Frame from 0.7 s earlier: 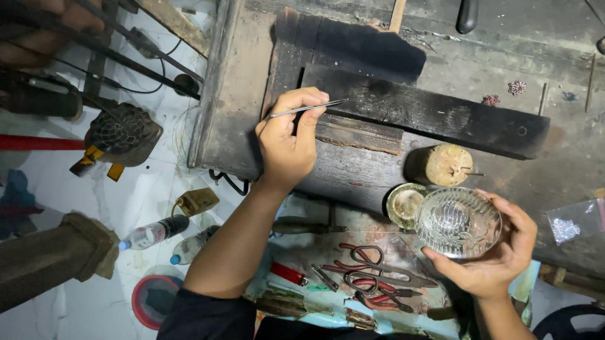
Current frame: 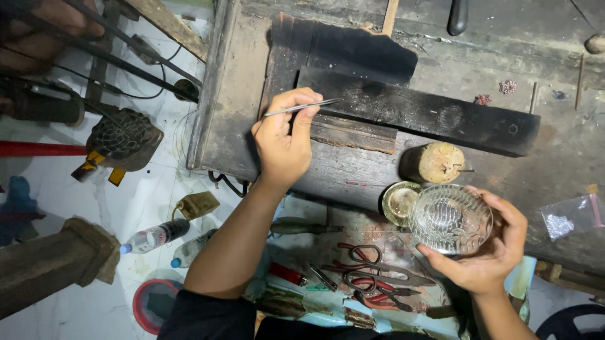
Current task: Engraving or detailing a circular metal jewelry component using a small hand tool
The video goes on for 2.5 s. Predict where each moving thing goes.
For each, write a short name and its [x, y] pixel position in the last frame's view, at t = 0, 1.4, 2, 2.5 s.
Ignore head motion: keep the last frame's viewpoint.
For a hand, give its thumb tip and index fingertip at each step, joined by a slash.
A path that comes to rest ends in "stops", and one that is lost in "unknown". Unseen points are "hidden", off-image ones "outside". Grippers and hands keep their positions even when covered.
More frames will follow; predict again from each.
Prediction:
metal tweezers: [302, 108] [411, 219] [411, 217] [384, 202]
left hand: [310, 105]/[310, 102] [420, 219]/[423, 219] [419, 218]/[423, 217] [397, 200]/[399, 201]

